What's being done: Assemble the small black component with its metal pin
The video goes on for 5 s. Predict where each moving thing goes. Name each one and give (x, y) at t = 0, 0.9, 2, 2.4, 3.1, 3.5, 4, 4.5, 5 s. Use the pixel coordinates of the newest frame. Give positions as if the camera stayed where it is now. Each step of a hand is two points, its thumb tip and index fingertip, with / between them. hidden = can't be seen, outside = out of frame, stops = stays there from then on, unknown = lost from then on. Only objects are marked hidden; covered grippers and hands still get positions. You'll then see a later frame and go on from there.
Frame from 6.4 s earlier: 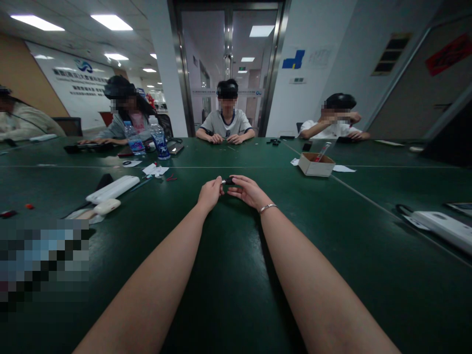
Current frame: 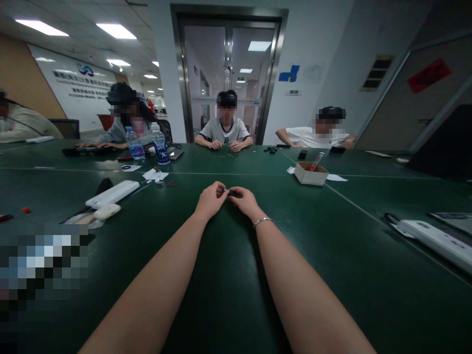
left hand: (227, 193)/(226, 190) (227, 192)/(226, 195) (224, 186)/(219, 202) (223, 186)/(220, 200) (221, 185)/(219, 200) (222, 186)/(220, 199) (224, 190)/(223, 191) stops

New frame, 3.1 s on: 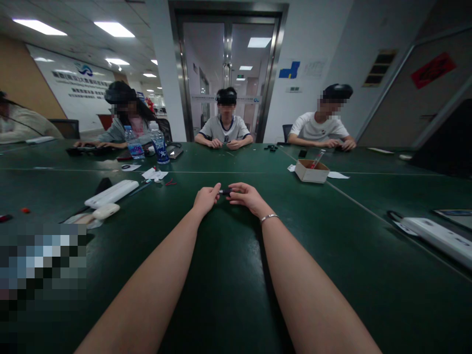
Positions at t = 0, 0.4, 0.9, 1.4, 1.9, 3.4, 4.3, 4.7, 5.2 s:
left hand: (220, 183)/(218, 199) (221, 184)/(219, 197) (223, 189)/(222, 190) stops

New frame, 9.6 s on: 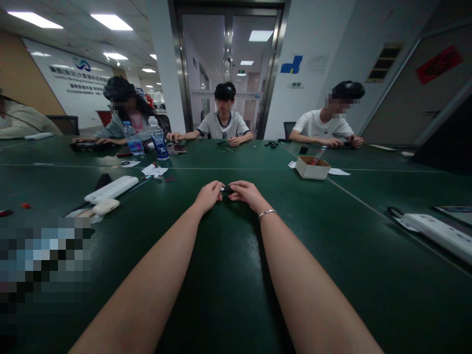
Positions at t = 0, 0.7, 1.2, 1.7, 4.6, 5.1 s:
left hand: (222, 183)/(225, 189) (221, 184)/(224, 188) (220, 182)/(224, 188) (222, 183)/(223, 187) (227, 192)/(229, 190) (228, 192)/(227, 189)

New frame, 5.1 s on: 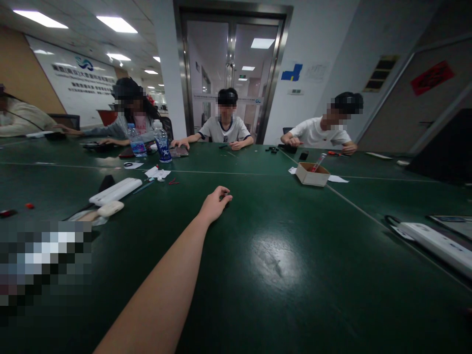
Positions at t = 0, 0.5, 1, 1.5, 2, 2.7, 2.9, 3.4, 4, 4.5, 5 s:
left hand: (231, 197)/(230, 194) (233, 198)/(230, 199) (225, 186)/(222, 189) (225, 189)/(222, 187) (224, 191)/(223, 188) (226, 189)/(222, 191) (226, 189)/(221, 191) (226, 189)/(221, 191) (226, 189)/(222, 192) (225, 189)/(222, 191) (222, 186)/(220, 193)

